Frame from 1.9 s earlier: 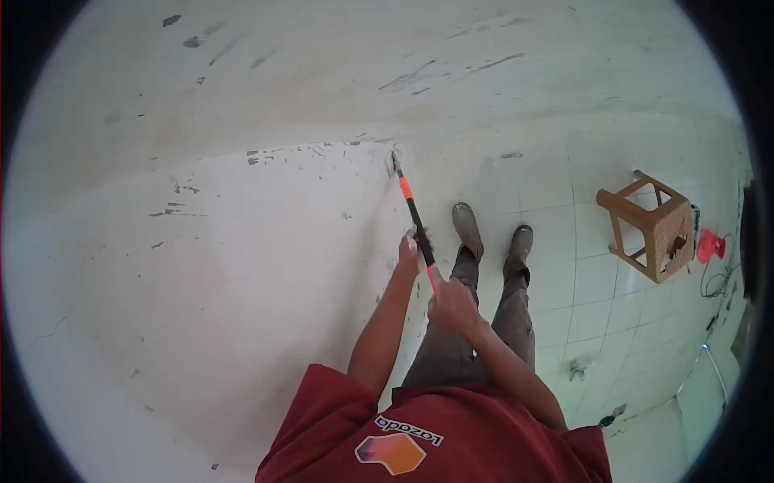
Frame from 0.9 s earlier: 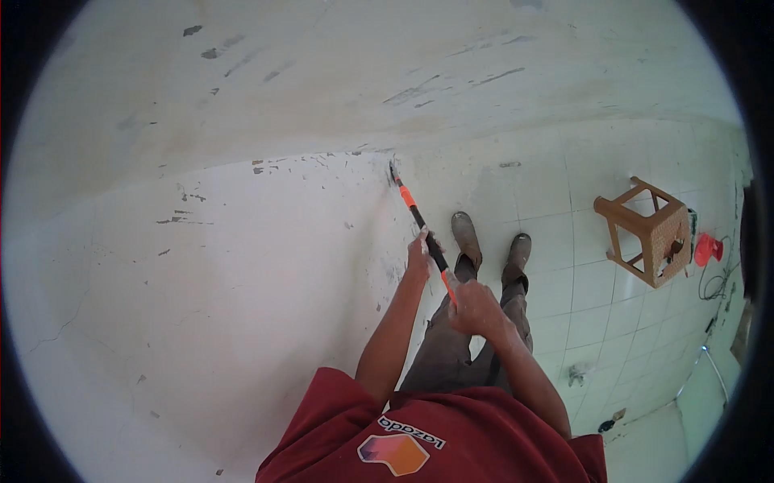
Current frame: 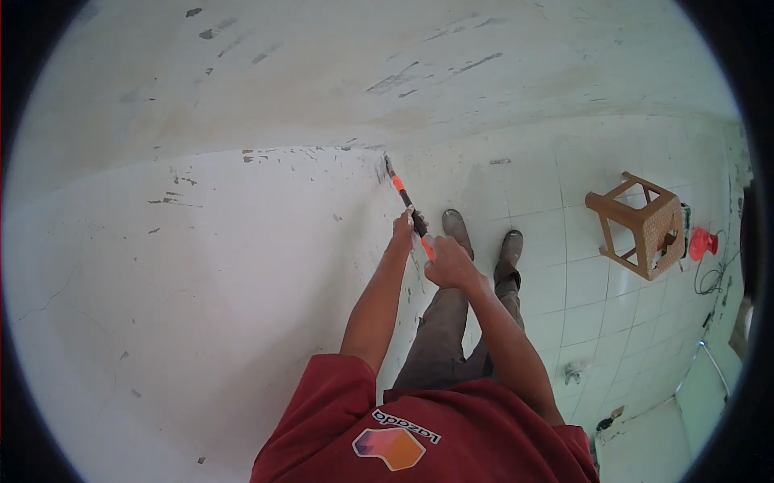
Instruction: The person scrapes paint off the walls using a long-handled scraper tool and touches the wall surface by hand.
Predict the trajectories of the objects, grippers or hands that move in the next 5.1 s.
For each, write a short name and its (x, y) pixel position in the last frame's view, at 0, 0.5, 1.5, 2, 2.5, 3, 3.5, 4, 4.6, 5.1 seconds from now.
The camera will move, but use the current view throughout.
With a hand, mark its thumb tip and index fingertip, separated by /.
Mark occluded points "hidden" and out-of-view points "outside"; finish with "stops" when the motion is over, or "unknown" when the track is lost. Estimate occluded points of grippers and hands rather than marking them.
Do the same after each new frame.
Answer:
orange and black long-handled scraper: (411, 210) (416, 242) (422, 246) (423, 237) (419, 244) (411, 250) (477, 257) (471, 255) (471, 245) (471, 246)
left hand: (411, 205)/(417, 211) (418, 240)/(424, 247) (422, 242)/(427, 249) (422, 231)/(431, 240) (420, 240)/(426, 248) (415, 250)/(423, 259) (446, 247)/(439, 252) (394, 208)/(392, 189) stops
right hand: (434, 263)/(436, 250) (449, 311)/(444, 281) (457, 306)/(449, 278) (459, 292)/(463, 284) (452, 307)/(447, 277) (438, 321)/(439, 290) (491, 298)/(496, 280) (484, 294)/(483, 284) (484, 285)/(484, 275) (486, 286)/(485, 276)

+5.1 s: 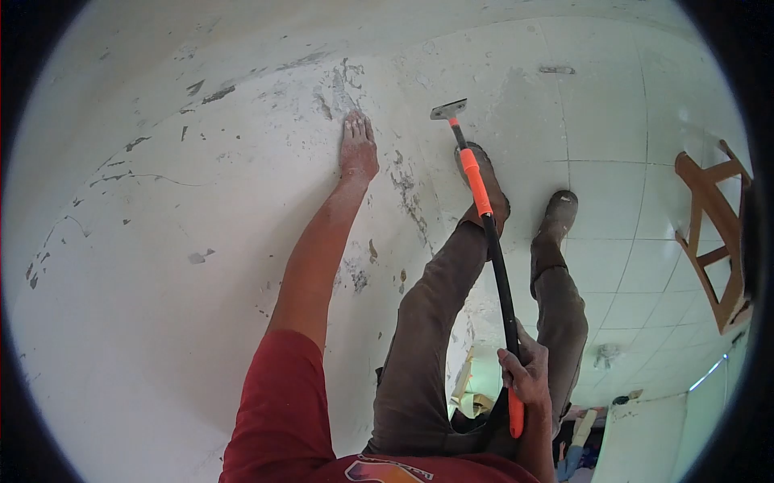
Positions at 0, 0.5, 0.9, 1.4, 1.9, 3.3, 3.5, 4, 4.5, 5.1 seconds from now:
orange and black long-handled scraper: (496, 254) (501, 257) (499, 265) (482, 327) outside outside hidden hidden hidden hidden
left hand: (367, 149)/(363, 117) (357, 145)/(346, 110) (354, 150)/(341, 119) (456, 264)/(473, 257) (395, 474)/(431, 458) unknown
right hand: (503, 354)/(509, 320) (506, 355)/(511, 321) (507, 361)/(512, 326) (489, 439)/(508, 398) outside outside outside outside unknown

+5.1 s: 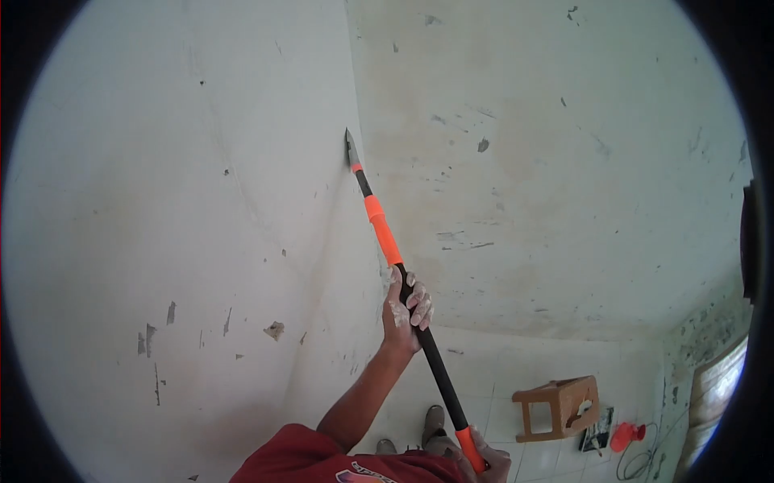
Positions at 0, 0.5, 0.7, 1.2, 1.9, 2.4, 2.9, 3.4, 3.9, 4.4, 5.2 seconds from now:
orange and black long-handled scraper: (411, 304) (422, 276) (418, 272) (418, 289) (406, 238) (426, 244) (413, 275) (411, 263) (413, 266) (422, 251) (433, 296)
left hand: (391, 267)/(411, 282) (398, 240)/(419, 256) (398, 231)/(416, 247) (386, 238)/(419, 257) (382, 196)/(405, 213) (401, 205)/(425, 222) (390, 226)/(412, 246) (389, 209)/(406, 229) (392, 213)/(411, 232) (397, 206)/(417, 224) (400, 245)/(423, 261)
right hand: (463, 448)/(475, 421) (471, 430)/(481, 402) (462, 427)/(473, 397) outside/(514, 457) (475, 440)/(494, 414) (490, 436)/(506, 410) (472, 460)/(484, 428) (459, 447)/(468, 410) (463, 442)/(475, 408) (477, 434)/(489, 394) (485, 449)/(498, 413)

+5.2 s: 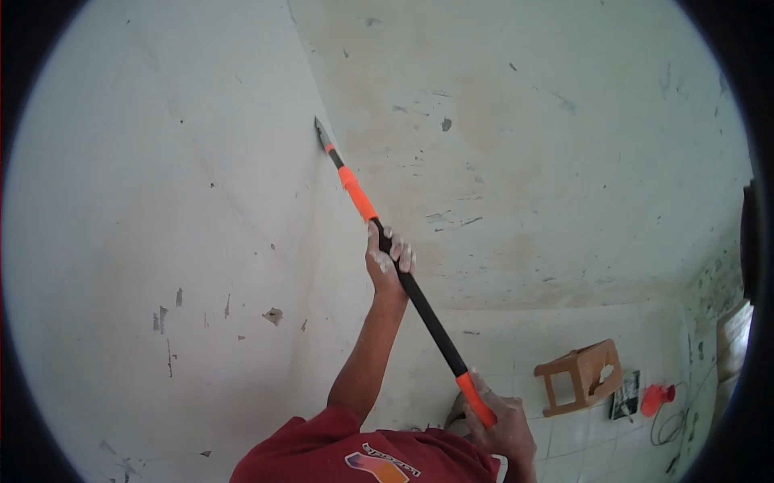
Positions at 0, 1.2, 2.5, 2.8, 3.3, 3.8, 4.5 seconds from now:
orange and black long-handled scraper: (397, 262) (389, 305) (490, 320) (524, 327) (535, 346) (543, 353) (534, 348)
left hand: (366, 223)/(389, 235) (356, 261)/(380, 274) (434, 309)/(413, 311) (237, 40)/outside unknown
right hand: (472, 410)/(480, 371) (467, 440)/(471, 419) (491, 386)/(495, 396) (509, 387)/(511, 400) (521, 396)/(521, 409) (532, 402)/(533, 415) (531, 398)/(535, 411)

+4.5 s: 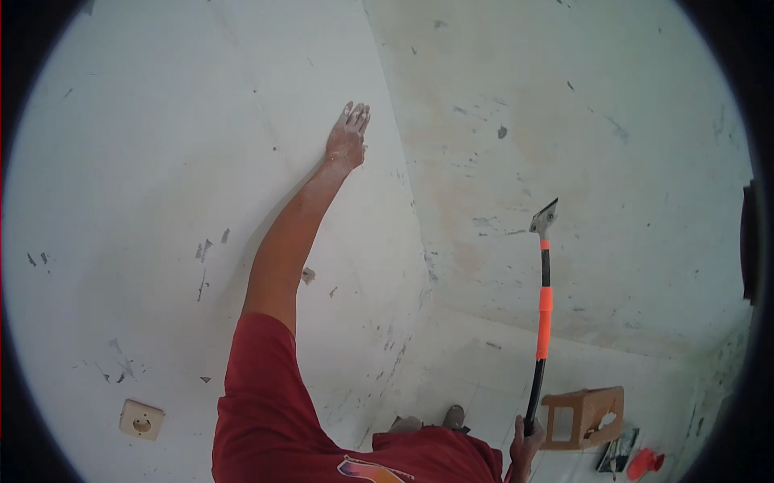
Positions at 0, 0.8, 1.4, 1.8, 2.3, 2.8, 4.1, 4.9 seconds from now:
orange and black long-handled scraper: (539, 366) (540, 352) (546, 370) (546, 385) (555, 376) (549, 370) (545, 380) (513, 472)
left hand: (364, 148)/(368, 113) (313, 74)/(319, 28) (257, 31)/outside (332, 152)/(341, 109) (324, 266)/(328, 223) (305, 246)/(296, 192) (323, 334)/(323, 295) (328, 444)/(338, 428)
right hand: (522, 416)/(522, 430) (531, 412)/(534, 423) (541, 429)/(544, 438) (545, 438)/(547, 449) (552, 429)/(554, 439) (555, 421)/(557, 428) (547, 429)/(548, 438) outside

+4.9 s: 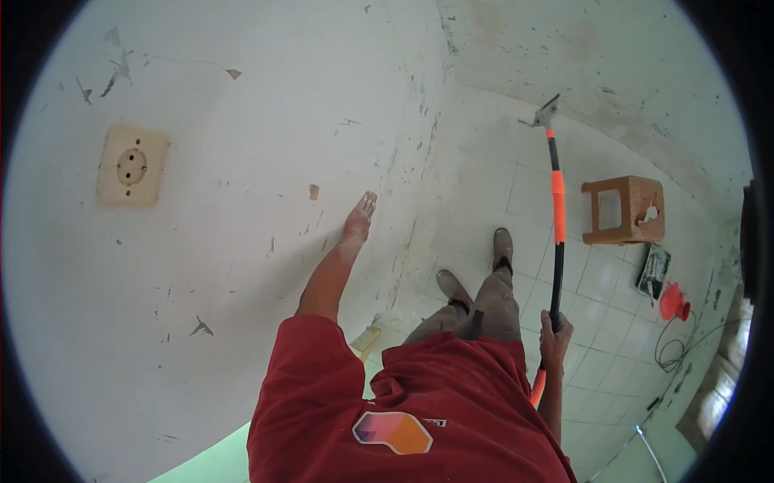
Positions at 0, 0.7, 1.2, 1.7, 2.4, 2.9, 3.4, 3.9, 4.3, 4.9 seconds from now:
orange and black long-handled scraper: (559, 257) (547, 278) (512, 268) (445, 271) (423, 282) (406, 271) (427, 254) (430, 262) (429, 263) (415, 277)
left hand: (366, 221)/(375, 201) (374, 167)/(385, 144) (433, 266)/(430, 255) (410, 215)/(425, 219) (383, 205)/(396, 213) (379, 193)/(387, 205) (396, 188)/(402, 198) (397, 200)/(404, 209) (401, 202)/(408, 212) (391, 212)/(399, 224)
right hand: (544, 312)/(545, 324) (533, 325)/(530, 336) (517, 296)/(515, 299) (486, 359)/(481, 319) (489, 456)/(511, 424) (461, 446)/(477, 420) (462, 378)/(477, 343) (464, 366)/(478, 330) (462, 360)/(474, 332) (436, 379)/(453, 351)

